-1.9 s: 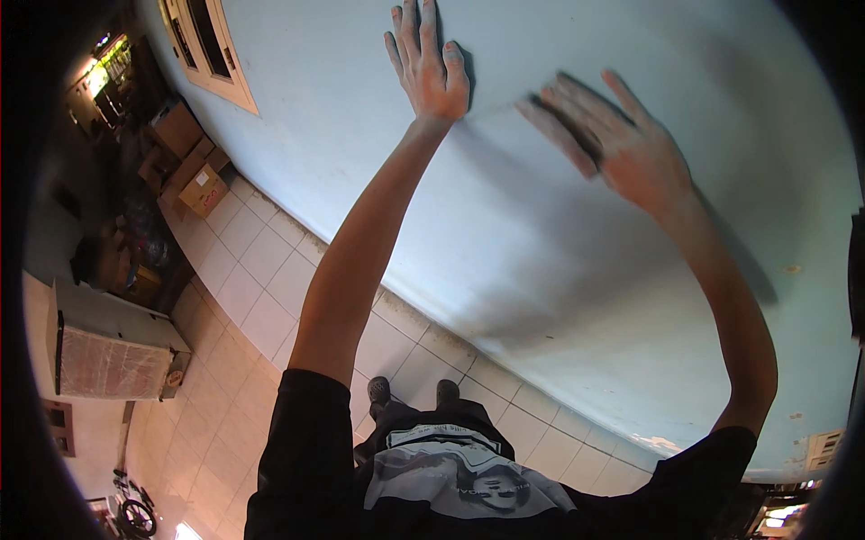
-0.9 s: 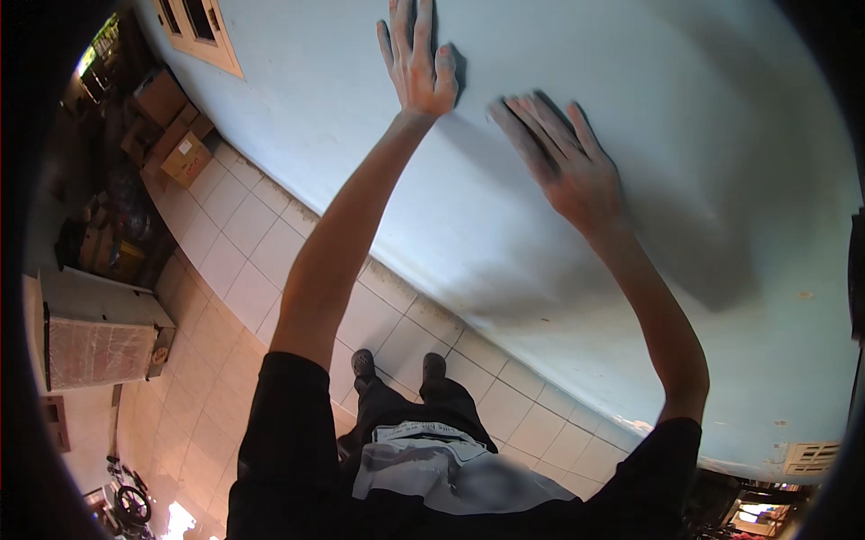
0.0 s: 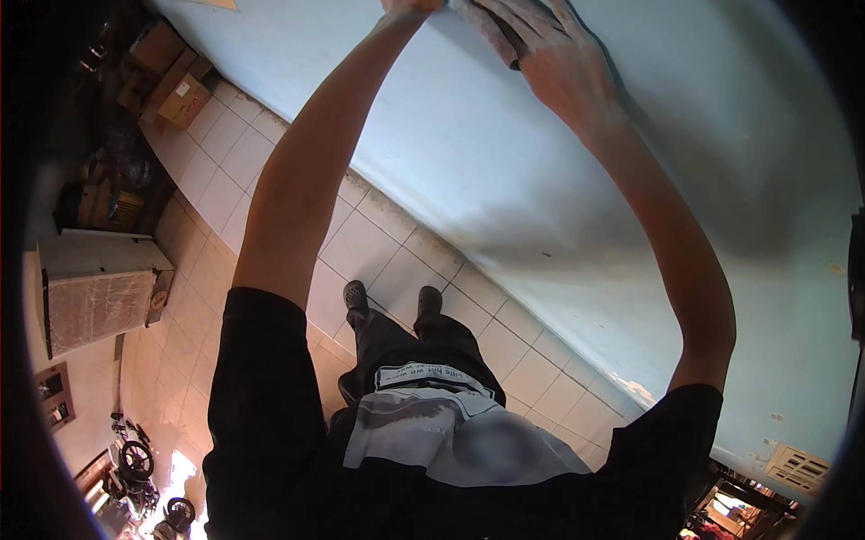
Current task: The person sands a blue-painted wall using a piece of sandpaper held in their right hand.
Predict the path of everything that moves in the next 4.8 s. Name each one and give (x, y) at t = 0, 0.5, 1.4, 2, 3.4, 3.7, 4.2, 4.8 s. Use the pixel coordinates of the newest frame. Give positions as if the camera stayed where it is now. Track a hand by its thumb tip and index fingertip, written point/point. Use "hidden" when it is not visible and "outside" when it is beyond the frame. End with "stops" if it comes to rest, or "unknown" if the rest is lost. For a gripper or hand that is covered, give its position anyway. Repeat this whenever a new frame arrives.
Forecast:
folded gray sandpaper: (495, 27) (496, 62) (568, 68) (562, 61) (518, 17) outside (510, 26) (497, 10)
left hand: outside outside outside outside outside outside (503, 59)/outside (498, 34)/(476, 21)
right hand: (545, 42)/(499, 4) (511, 68)/(485, 36) (576, 68)/(518, 30) (574, 76)/(526, 30) (543, 18)/outside outside (525, 46)/(506, 36) (605, 20)/outside

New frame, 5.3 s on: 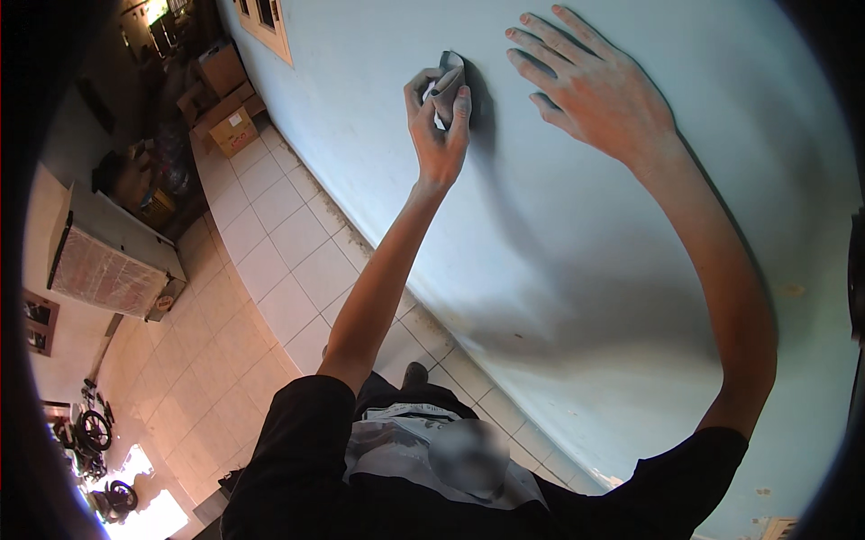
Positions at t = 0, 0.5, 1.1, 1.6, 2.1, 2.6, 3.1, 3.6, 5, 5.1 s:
folded gray sandpaper: (447, 85) (454, 95) (432, 67) (444, 82) (464, 102) (464, 107) (414, 65) (386, 58) (437, 52) (483, 96)
left hand: (464, 90)/(444, 69) (477, 95)/(448, 61) (473, 80)/(459, 52) (477, 84)/(453, 54) (487, 108)/(461, 69) (483, 117)/(466, 88) (448, 71)/(434, 55) (433, 59)/(409, 36) (476, 66)/(449, 29) (507, 115)/(483, 66)
right hand: (542, 98)/(525, 48) (529, 91)/(505, 54) (520, 88)/(503, 41) (514, 74)/(497, 40) (506, 78)/(487, 33) (497, 72)/(481, 28) (496, 72)/(480, 32) (500, 78)/(488, 42) (555, 109)/(545, 29) unknown

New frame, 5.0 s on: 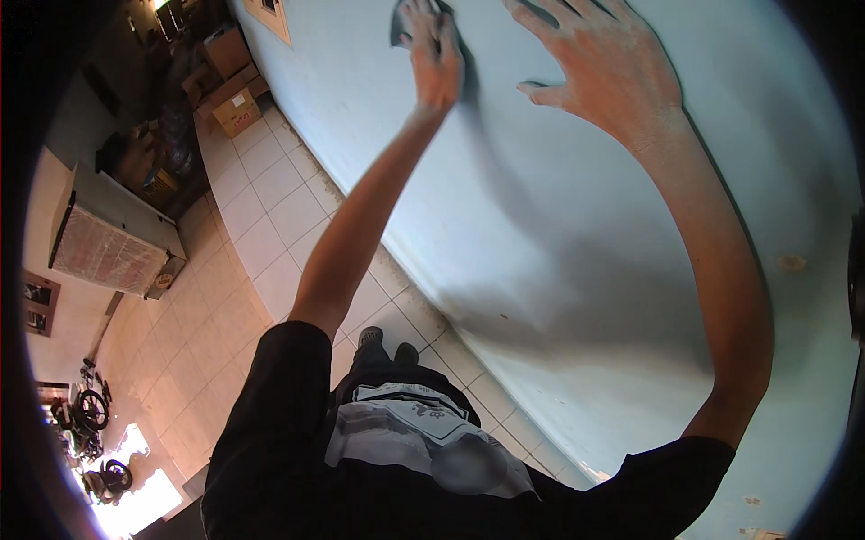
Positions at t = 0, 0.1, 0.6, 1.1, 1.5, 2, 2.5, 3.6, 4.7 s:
folded gray sandpaper: (416, 23) (461, 63) (477, 100) (499, 133) (478, 73) (517, 73) (585, 142) (534, 84) (533, 134)
left hand: (455, 35)/(429, 1) (486, 81)/(461, 34) (499, 123)/(485, 74) (525, 163)/(509, 111) (520, 95)/(487, 46) (567, 117)/(536, 57) (614, 175)/(603, 107) (572, 120)/(556, 60) (573, 157)/(536, 98)

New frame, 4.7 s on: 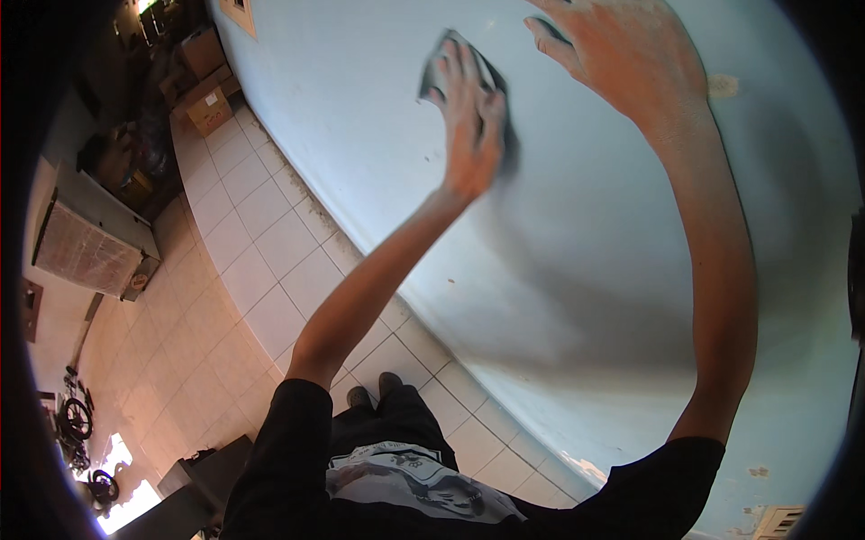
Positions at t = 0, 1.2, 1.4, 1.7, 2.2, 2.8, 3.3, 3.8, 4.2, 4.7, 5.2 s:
folded gray sandpaper: (454, 73) (452, 56) (436, 37) (463, 68) (492, 120) (407, 27) (425, 5) (475, 28) (458, 25) (438, 23) (419, 21)
left hand: (496, 91)/(456, 42) (496, 81)/(464, 27) (465, 63)/(438, 19) (492, 92)/(468, 36) (499, 149)/(517, 101) (441, 44)/(428, 8) (502, 35)/outside (489, 60)/(485, 4) (470, 39)/outside (504, 43)/outside (463, 19)/outside
right hand: (542, 21)/outside (529, 31)/outside (530, 24)/outside (528, 29)/outside (533, 33)/outside (524, 24)/outside (534, 21)/outside (543, 3)/outside outside (550, 5)/outside (551, 9)/outside

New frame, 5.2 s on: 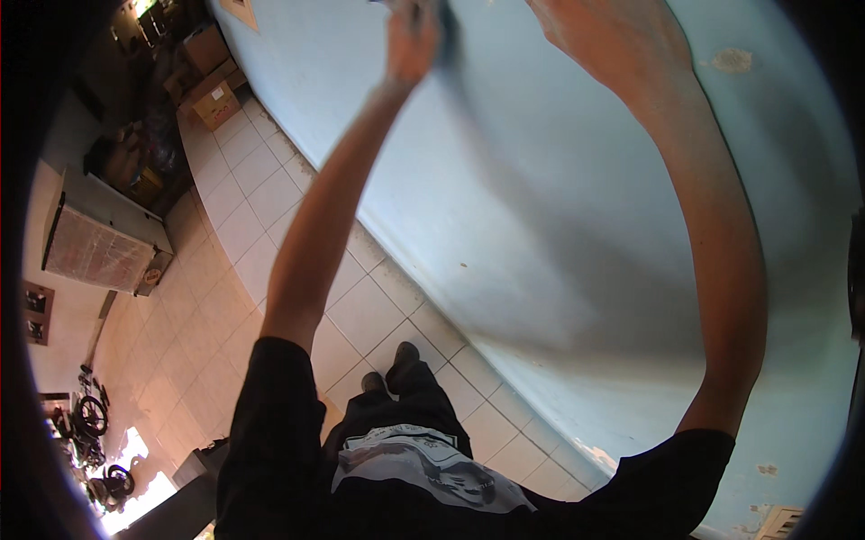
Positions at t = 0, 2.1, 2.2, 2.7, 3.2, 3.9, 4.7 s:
folded gray sandpaper: (395, 3) (450, 46) (471, 16) (485, 35) (495, 97) (539, 91) (552, 92)
left hand: outside (412, 74)/(411, 31) (354, 12)/outside unknown
right hand: outside (511, 47)/(464, 18) (543, 29)/outside (498, 66)/(474, 17) (524, 125)/(501, 76) (529, 112)/(519, 57) (564, 133)/(528, 75)

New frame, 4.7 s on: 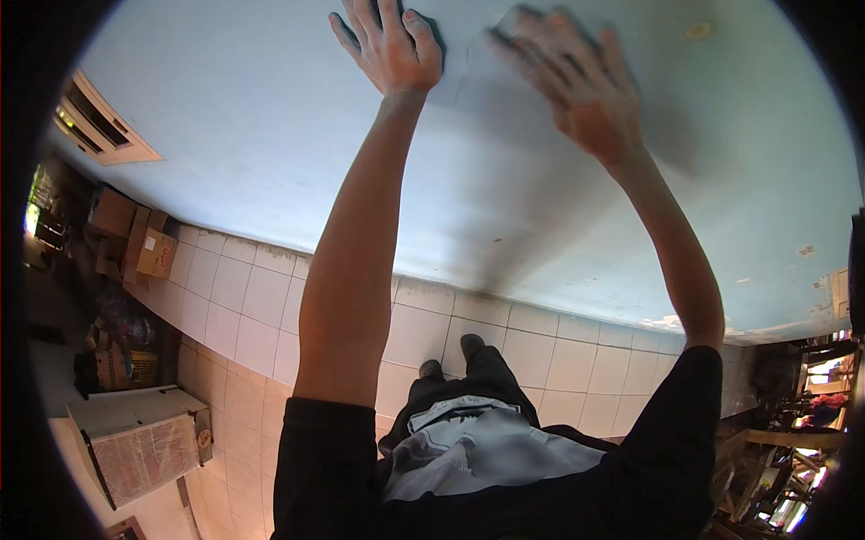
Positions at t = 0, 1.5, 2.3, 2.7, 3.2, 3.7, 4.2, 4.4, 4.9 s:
folded gray sandpaper: (530, 54) (523, 49) (508, 73) (489, 93) (486, 91) (483, 111) (488, 97) (493, 67) (487, 74)
right hand: (552, 84)/(507, 48) (522, 76)/(496, 46) (488, 93)/(471, 56) (469, 104)/(458, 75) (460, 101)/(457, 67) (446, 115)/(457, 81) (448, 98)/(474, 64) (449, 82)/(473, 47) (448, 91)/(467, 54)

